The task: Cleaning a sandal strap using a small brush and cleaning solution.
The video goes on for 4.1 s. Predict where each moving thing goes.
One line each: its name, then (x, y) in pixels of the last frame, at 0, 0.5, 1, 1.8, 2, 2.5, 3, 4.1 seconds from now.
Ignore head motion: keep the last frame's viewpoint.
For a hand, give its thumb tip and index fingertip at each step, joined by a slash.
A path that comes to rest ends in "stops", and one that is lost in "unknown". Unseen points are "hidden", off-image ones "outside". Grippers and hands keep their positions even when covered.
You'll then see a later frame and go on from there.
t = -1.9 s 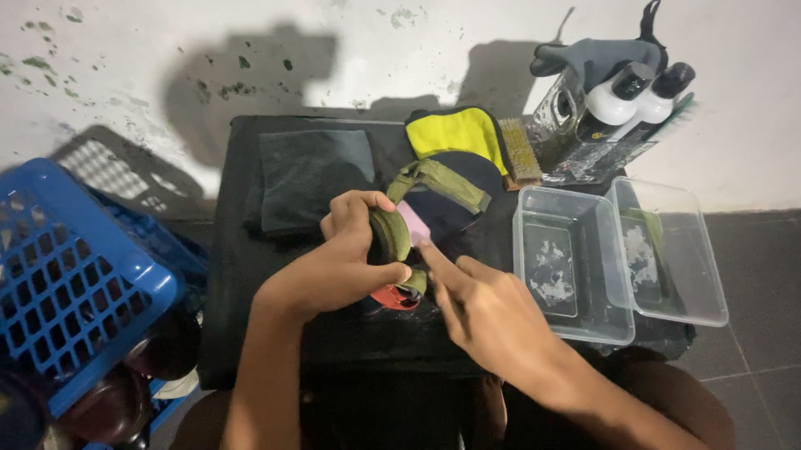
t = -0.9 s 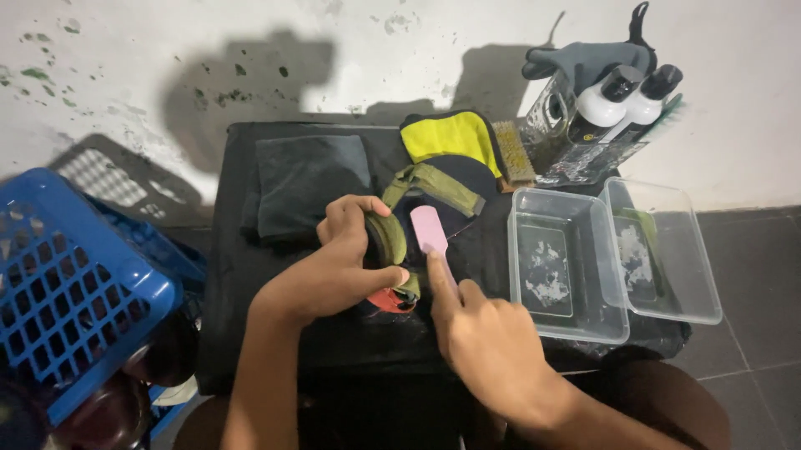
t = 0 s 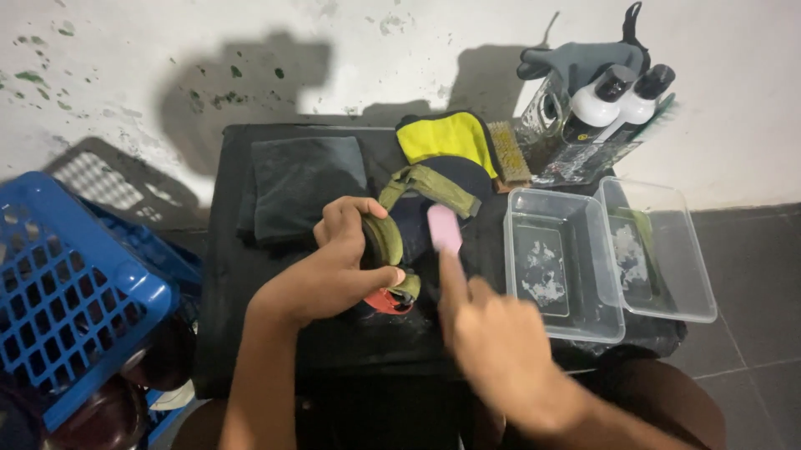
navy sandal with olive green straps: (414, 222) (410, 223) (413, 223) (428, 211) (411, 234) (407, 224) (415, 223) (416, 222)
small pink brush: (447, 238) (437, 239) (442, 216) (416, 232) (427, 220) (431, 237) (454, 231) (448, 240)
right hand: (447, 298)/(447, 247) (439, 302)/(437, 248) (446, 267)/(445, 216) (437, 291)/(422, 236) (446, 271)/(432, 221) (438, 302)/(434, 245) (461, 286)/(456, 237) (449, 305)/(447, 252)

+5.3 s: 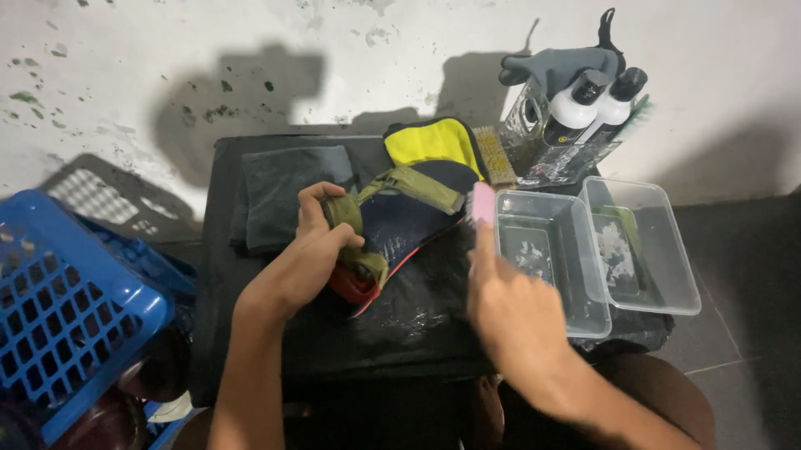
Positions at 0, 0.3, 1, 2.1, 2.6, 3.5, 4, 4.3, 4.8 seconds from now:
small pink brush: (483, 212) (454, 239) (435, 237) (419, 238) (414, 236) (394, 242) (412, 217) (411, 214) (386, 238)
left hand: (350, 236)/(342, 196) (348, 231)/(344, 201) (359, 242)/(352, 205) (376, 260)/(363, 214) (377, 261)/(364, 214) (376, 263)/(362, 208) (370, 262)/(356, 211) (369, 269)/(350, 213) (367, 266)/(348, 212)
right hand: (471, 266)/(484, 221) (444, 302)/(454, 249) (440, 300)/(440, 248) (431, 302)/(425, 247) (439, 292)/(423, 239) (417, 293)/(397, 253) (430, 253)/(424, 228) (430, 248)/(421, 220) (411, 279)/(392, 255)

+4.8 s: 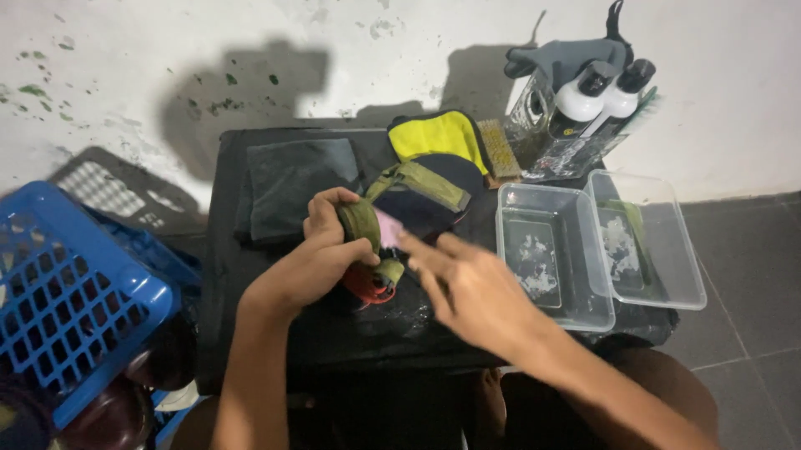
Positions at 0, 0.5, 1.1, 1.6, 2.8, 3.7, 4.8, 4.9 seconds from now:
navy sandal with olive green straps: (408, 217) (412, 211) (396, 227) (396, 224) (405, 212) (397, 231) (401, 212) (397, 219)
small pink brush: (392, 233) (399, 221) (405, 211) (406, 208) (403, 236) (416, 221) (413, 240) (433, 217)
right hand: (416, 274)/(397, 249) (423, 262)/(406, 240) (424, 258)/(410, 226) (421, 254)/(411, 218) (443, 275)/(414, 253) (455, 263)/(434, 246) (460, 269)/(428, 243) (467, 250)/(451, 235)

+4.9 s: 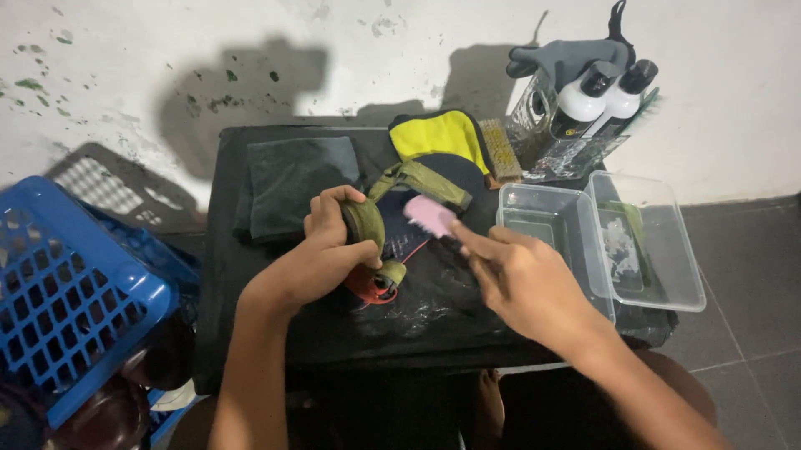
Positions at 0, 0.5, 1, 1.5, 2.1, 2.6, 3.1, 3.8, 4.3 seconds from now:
navy sandal with olive green straps: (400, 221) (399, 214) (404, 218) (400, 218) (397, 226) (403, 223) (414, 216) (413, 210) (408, 216)
small pink brush: (437, 220) (430, 237) (425, 250) (437, 230) (420, 217) (421, 206) (396, 219) (390, 207) (388, 226)
left hand: (385, 259)/(359, 204) (383, 261)/(360, 204) (385, 260)/(359, 202) (386, 257)/(360, 202) (387, 256)/(359, 203) (387, 253)/(358, 203) (387, 254)/(359, 202) (383, 254)/(357, 204) (369, 248)/(350, 211)
right hand: (471, 254)/(455, 239) (477, 280)/(445, 255) (476, 283)/(441, 255) (481, 273)/(451, 246) (449, 263)/(435, 251) (450, 243)/(433, 215) (422, 253)/(404, 225) (416, 247)/(399, 211) (412, 275)/(395, 239)

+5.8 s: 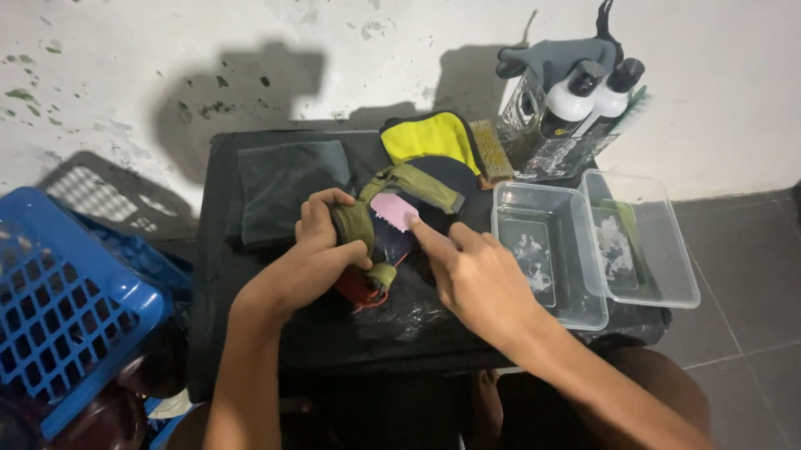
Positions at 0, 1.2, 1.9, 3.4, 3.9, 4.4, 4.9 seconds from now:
navy sandal with olive green straps: (392, 233) (399, 230) (396, 231) (392, 228) (393, 228) (408, 211) (335, 205)
small pink brush: (400, 215) (396, 213) (407, 212) (410, 219) (408, 212) (403, 231) (471, 189)
left hand: (371, 258)/(349, 207) (370, 257)/(349, 208) (368, 259)/(350, 208) (366, 262)/(358, 213) (377, 260)/(353, 208) (370, 246)/(348, 193) (301, 232)/(242, 169)
right hand: (438, 258)/(413, 225) (424, 260)/(404, 230) (445, 253)/(422, 222) (440, 268)/(420, 223) (433, 259)/(416, 227) (430, 272)/(414, 251) (493, 223)/(498, 178)

